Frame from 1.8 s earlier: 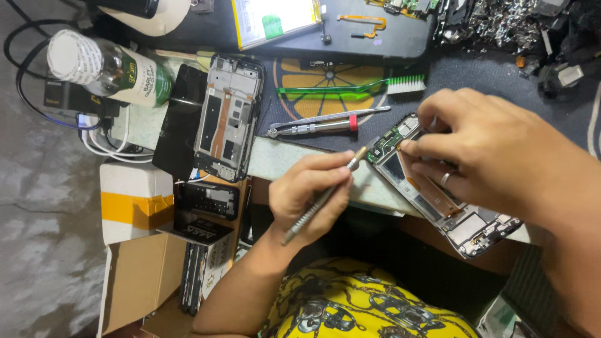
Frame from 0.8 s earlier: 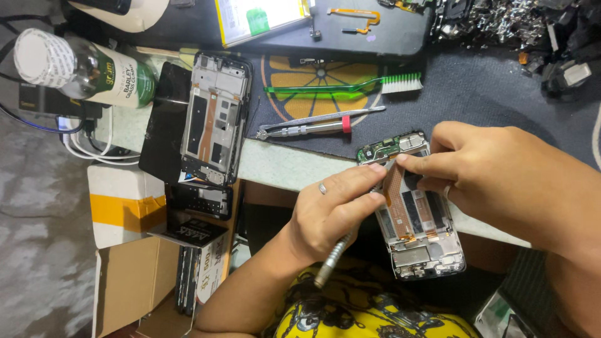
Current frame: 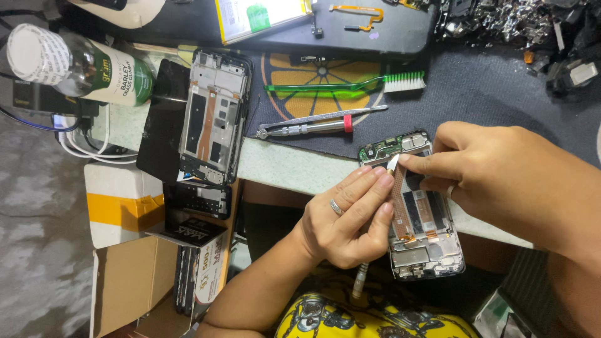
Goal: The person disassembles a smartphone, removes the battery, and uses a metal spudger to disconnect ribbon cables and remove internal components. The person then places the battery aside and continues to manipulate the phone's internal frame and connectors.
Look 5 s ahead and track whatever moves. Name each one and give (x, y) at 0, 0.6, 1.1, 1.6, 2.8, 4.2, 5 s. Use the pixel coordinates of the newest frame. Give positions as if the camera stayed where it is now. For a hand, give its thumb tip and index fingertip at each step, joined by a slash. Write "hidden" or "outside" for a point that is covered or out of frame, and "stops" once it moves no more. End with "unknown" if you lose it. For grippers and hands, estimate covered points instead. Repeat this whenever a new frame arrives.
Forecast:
left hand: (389, 203)/(379, 208) (382, 206)/(380, 195) (383, 206)/(379, 199) (382, 201)/(381, 193) (384, 203)/(381, 201) (385, 204)/(379, 202) (387, 202)/(374, 209)
right hand: (431, 184)/(402, 162) (429, 185)/(404, 163) (428, 185)/(403, 162) (430, 185)/(403, 162) (429, 183)/(406, 163) (445, 186)/(410, 163) (417, 157)/(398, 129)

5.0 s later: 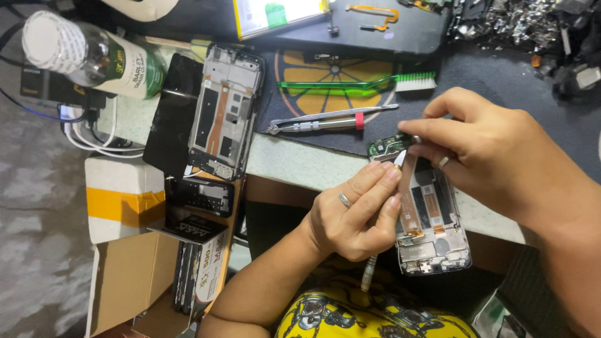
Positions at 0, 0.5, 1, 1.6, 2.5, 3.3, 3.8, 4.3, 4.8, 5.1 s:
right hand: (425, 154)/(408, 126) (416, 152)/(411, 132) (419, 150)/(412, 131) (437, 153)/(414, 133) (433, 156)/(417, 134) (424, 152)/(417, 133) (425, 156)/(417, 135) (431, 156)/(416, 133) (430, 157)/(417, 134) (432, 158)/(420, 137)

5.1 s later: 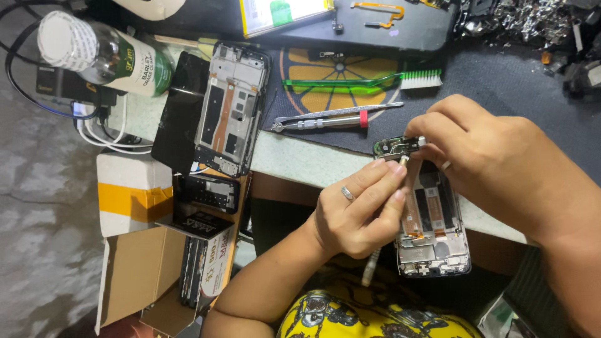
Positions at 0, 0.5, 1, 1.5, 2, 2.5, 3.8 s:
opened phone frame with copper ribbon cables: (425, 205) (423, 201) (447, 188) (452, 189) (456, 190) (459, 197) (458, 199)
metal craft-knife spudger: (385, 221) (371, 229) (328, 263) (427, 130) (442, 125) (437, 129) (425, 113)
small green circuit board: (399, 146) (404, 137) (428, 116) (424, 114) (428, 115) hidden (431, 125)
left hand: (403, 189)/(393, 198) (381, 210)/(378, 206) (391, 247)/(367, 219) (414, 138)/(407, 127) (419, 136)/(415, 125) (412, 135)/(407, 128) (418, 124)/(412, 119)
right hand: (433, 154)/(421, 133) (422, 148)/(424, 129) (448, 130)/(454, 104) (452, 129)/(453, 104) (440, 140)/(434, 108) (444, 129)/(431, 101) (444, 122)/(425, 107)

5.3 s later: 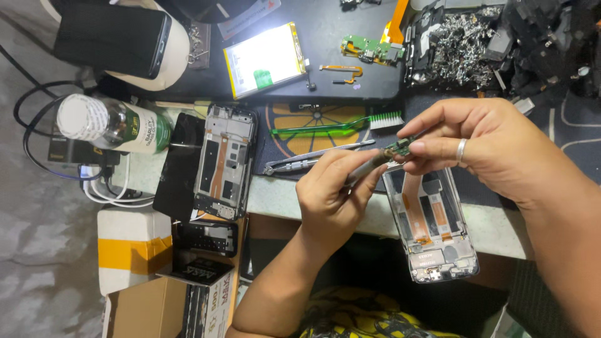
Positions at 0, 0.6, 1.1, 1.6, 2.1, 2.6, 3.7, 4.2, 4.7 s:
opened phone frame with copper ribbon cables: (430, 221) (429, 225) (432, 227) (431, 226) (441, 235) (442, 238) (441, 231) (433, 217) (433, 217)
metal craft-knife spudger: (362, 170) (365, 165) (361, 168) (362, 170) (410, 202) (422, 205) (420, 201) (391, 195) (377, 100)
small green circuit board: (401, 148) (400, 151) (406, 156) (403, 159) (406, 151) (407, 154) (410, 152) (396, 140) (351, 65)
left hand: (382, 167)/(373, 148) (382, 162)/(370, 145) (379, 164)/(371, 154) (378, 167)/(372, 157) (408, 176)/(403, 163) (414, 175)/(409, 165) (403, 179)/(405, 162) (379, 164)/(387, 148) (340, 88)/(338, 81)
right hand: (419, 141)/(406, 134) (421, 149)/(410, 142) (418, 157)/(413, 154) (418, 158)/(413, 154) (420, 144)/(407, 138) (417, 143)/(404, 140) (421, 144)/(410, 138) (462, 128)/(453, 126) (428, 227)/(433, 205)

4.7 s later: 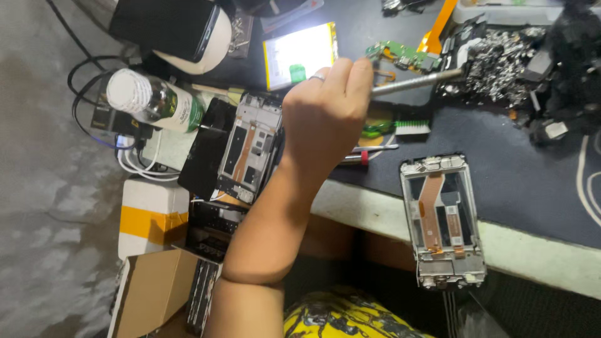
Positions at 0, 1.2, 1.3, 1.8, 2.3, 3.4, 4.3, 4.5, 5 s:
opened phone frame with copper ribbon cables: (442, 222) (442, 222) (437, 213) (440, 179) (453, 166) (441, 164) (405, 148) (406, 150) (412, 136)
metal craft-knife spudger: (394, 86) (368, 85) (373, 77) (359, 93) (353, 100) (307, 164) (279, 178) (290, 181) (343, 187)
small green circuit board: (373, 53) (351, 41) (353, 34) (347, 31) stops
left hand: (360, 73)/(360, 66) (367, 72)/(356, 57) (371, 67)/(359, 50) (353, 55)/(341, 58) (353, 53)/(344, 63) (337, 141)/(327, 127) (295, 179)/(315, 143) (331, 175)/(345, 153) (378, 168)/(381, 157)
right hand: (431, 218)/(438, 198) (394, 263)/(422, 216) (392, 258)/(419, 214) (454, 230)/(436, 189) unknown

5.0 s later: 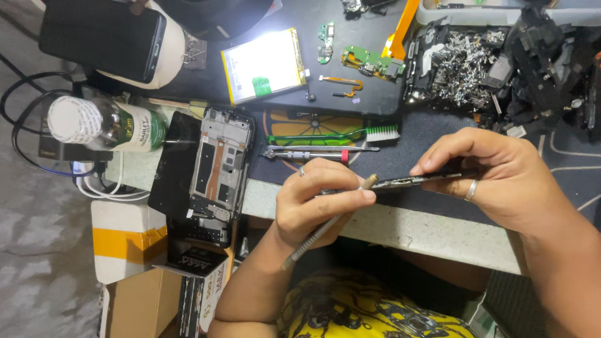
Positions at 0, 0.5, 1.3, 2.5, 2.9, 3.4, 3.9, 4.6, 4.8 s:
opened phone frame with copper ribbon cables: (404, 181) (370, 183) (360, 186) (357, 189) (358, 189) (359, 187) (357, 186) (357, 194) (358, 195)
metal craft-knife spudger: (329, 224) (289, 195) (354, 237) (369, 237) (369, 237) (374, 238) (370, 235) (354, 243) (353, 244)
left hand: (365, 197)/(368, 194) (325, 175)/(320, 160) (368, 209)/(373, 190) (373, 210)/(376, 185) (373, 209)/(376, 185) (378, 209)/(378, 184) (377, 202)/(378, 184) (373, 219)/(378, 203) (373, 219)/(377, 203)
right hand: (440, 190)/(433, 166) (411, 174)/(388, 154) (399, 166)/(380, 153) (396, 168)/(376, 155) (397, 168)/(376, 155) (397, 167)/(377, 155) (397, 166)/(377, 155) (408, 184)/(400, 169) (408, 180)/(399, 172)

